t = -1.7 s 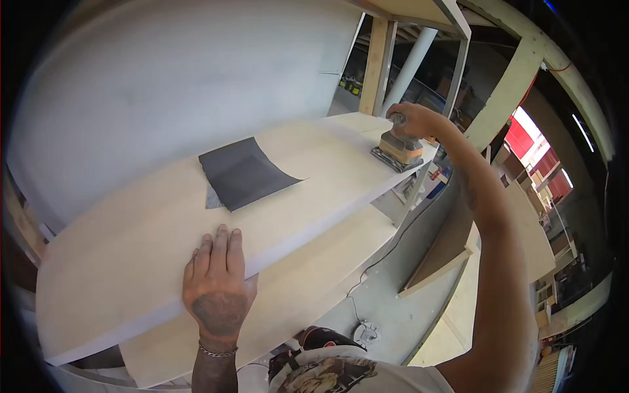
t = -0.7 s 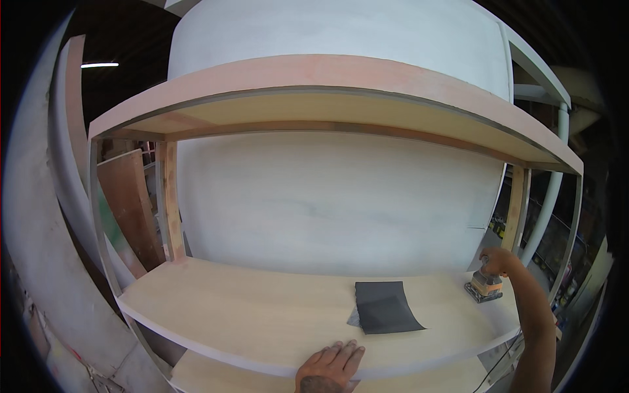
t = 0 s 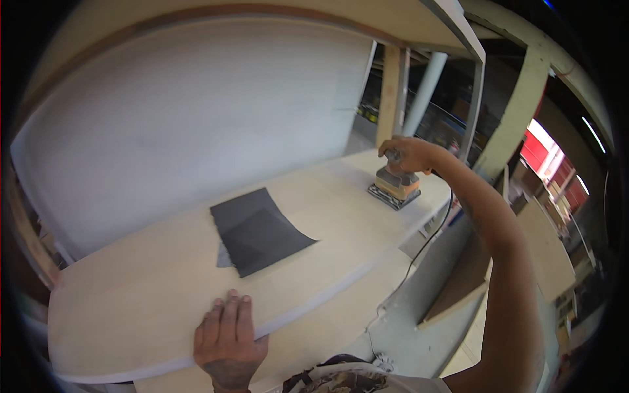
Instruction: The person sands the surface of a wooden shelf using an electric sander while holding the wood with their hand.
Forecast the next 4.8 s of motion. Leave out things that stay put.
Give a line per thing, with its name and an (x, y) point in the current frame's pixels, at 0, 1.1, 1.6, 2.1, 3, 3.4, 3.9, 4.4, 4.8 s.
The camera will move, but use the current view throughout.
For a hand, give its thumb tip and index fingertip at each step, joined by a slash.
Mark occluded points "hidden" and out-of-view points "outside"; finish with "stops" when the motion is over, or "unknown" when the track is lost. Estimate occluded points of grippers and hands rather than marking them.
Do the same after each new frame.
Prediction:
orange and gray electric sander: (396, 183) (355, 164) (339, 159) (369, 172) (401, 192) (396, 187) (368, 177) (336, 165) (329, 173)
left hand: (256, 323)/(246, 303) (240, 328)/(235, 310) (237, 329)/(231, 308) (237, 324)/(229, 305) (232, 322)/(228, 303) (238, 326)/(229, 305) (240, 344)/(233, 320) (242, 332)/(225, 314) (261, 338)/(229, 315)
right hand: (392, 170)/(385, 157) (348, 149)/(343, 141) (332, 147)/(328, 139) (364, 157)/(359, 146) (401, 177)/(394, 163) (395, 171)/(388, 158) (364, 162)/(360, 151) (329, 152)/(324, 141) (318, 161)/(313, 151)

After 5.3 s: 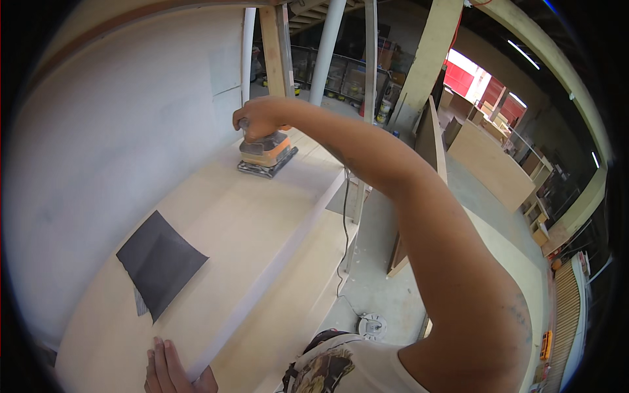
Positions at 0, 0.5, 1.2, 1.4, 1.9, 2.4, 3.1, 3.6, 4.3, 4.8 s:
orange and gray electric sander: (264, 150) (311, 156) (268, 142) (259, 142) (253, 139) (250, 140) (251, 142) (256, 147) stops
left hand: (206, 359)/(169, 341) (197, 354)/(175, 341) (200, 359)/(187, 343) (212, 374)/(198, 359) outside outside/(224, 382) (206, 391)/(189, 375) (160, 353)/(142, 333) (143, 349)/(120, 326) outside/(158, 378)
right hand: (252, 141)/(239, 129) (301, 142)/(289, 126) (258, 133)/(251, 121) (247, 132)/(238, 122) (239, 132)/(229, 120) (236, 133)/(227, 120) (236, 134)/(226, 119) (241, 135)/(234, 118) (243, 135)/(231, 117) (235, 134)/(224, 115)

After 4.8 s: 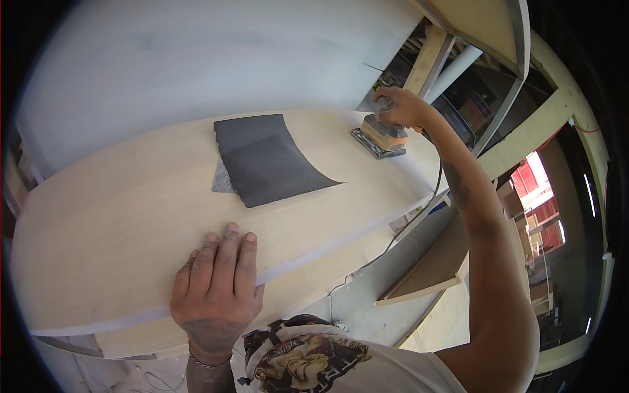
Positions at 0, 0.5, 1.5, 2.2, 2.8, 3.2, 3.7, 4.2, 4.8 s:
orange and gray electric sander: (382, 134) (382, 130) (385, 128) (385, 128) (390, 131) (390, 132) (392, 135) (398, 134) (398, 132)
left hand: (241, 266)/(244, 238) (271, 339)/(272, 319) outside outside outside outside outside outside outside
right hand: (381, 118)/(377, 100) (379, 117)/(375, 99) (380, 102)/(381, 101) (381, 101)/(379, 97) (387, 102)/(381, 97) (383, 103)/(382, 98) (390, 104)/(393, 102) stops

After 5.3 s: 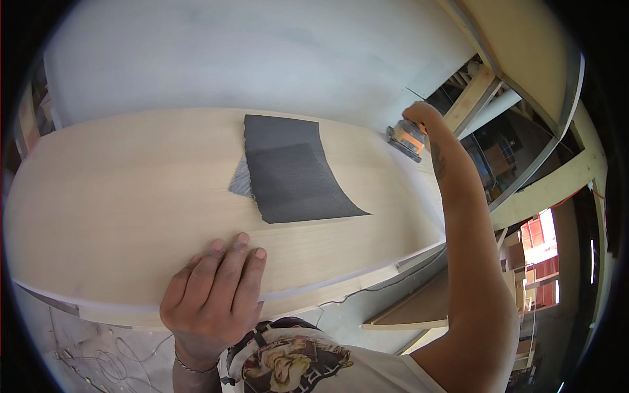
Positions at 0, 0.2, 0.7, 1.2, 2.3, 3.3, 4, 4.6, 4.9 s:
orange and gray electric sander: (408, 138) (406, 137) (403, 133) (401, 133) (411, 142) (422, 151) (417, 148) (418, 154) (430, 157)
left hand: (242, 278)/(253, 256) (241, 278)/(248, 256) (253, 289)/(257, 265) (255, 288)/(263, 262) (247, 283)/(253, 251) (254, 289)/(262, 261) (256, 291)/(265, 261) stops
right hand: (405, 114)/(408, 113) (404, 115)/(409, 114) (397, 115)/(403, 107) (398, 116)/(402, 105) (405, 120)/(410, 111) (418, 132)/(421, 118) (417, 134)/(418, 119) (418, 139)/(420, 125) (424, 140)/(427, 126)

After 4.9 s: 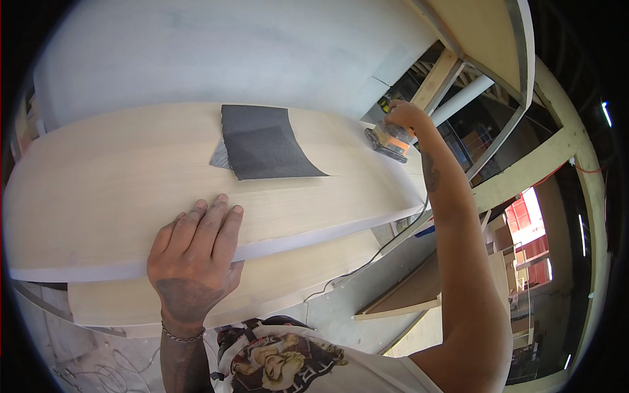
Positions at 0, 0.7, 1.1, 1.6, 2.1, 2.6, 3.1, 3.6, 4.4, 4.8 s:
orange and gray electric sander: (391, 137) (387, 138) (397, 142) (386, 133) (384, 134) (397, 144) (397, 148) (394, 149) (403, 152) (401, 154)
right hand: (383, 122)/(386, 109) (384, 124)/(386, 111) (388, 125)/(392, 114) (377, 118)/(380, 106) (378, 119)/(380, 108) (391, 131)/(391, 117) (394, 133)/(394, 118) (392, 134)/(392, 119) (399, 137)/(401, 123) (400, 140)/(402, 126)

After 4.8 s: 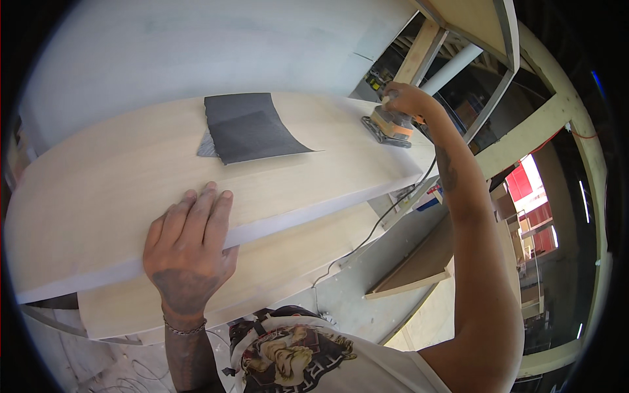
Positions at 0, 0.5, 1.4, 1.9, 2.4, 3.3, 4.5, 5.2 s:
orange and gray electric sander: (390, 125) (392, 127) (391, 128) (394, 131) (400, 134) (410, 139) (416, 145) (414, 146)
left hand: (220, 227)/(223, 196) (217, 224)/(223, 192) (221, 221)/(227, 189) (218, 222)/(226, 188) (216, 219)/(225, 185) (214, 215)/(222, 182) (219, 213)/(224, 181) (222, 213)/(228, 181)
right hand: (387, 110)/(387, 96) (389, 110)/(390, 97) (390, 114)/(390, 98) (393, 115)/(393, 99) (398, 120)/(398, 103) (404, 124)/(405, 110) (412, 130)/(413, 115) (415, 132)/(414, 115)

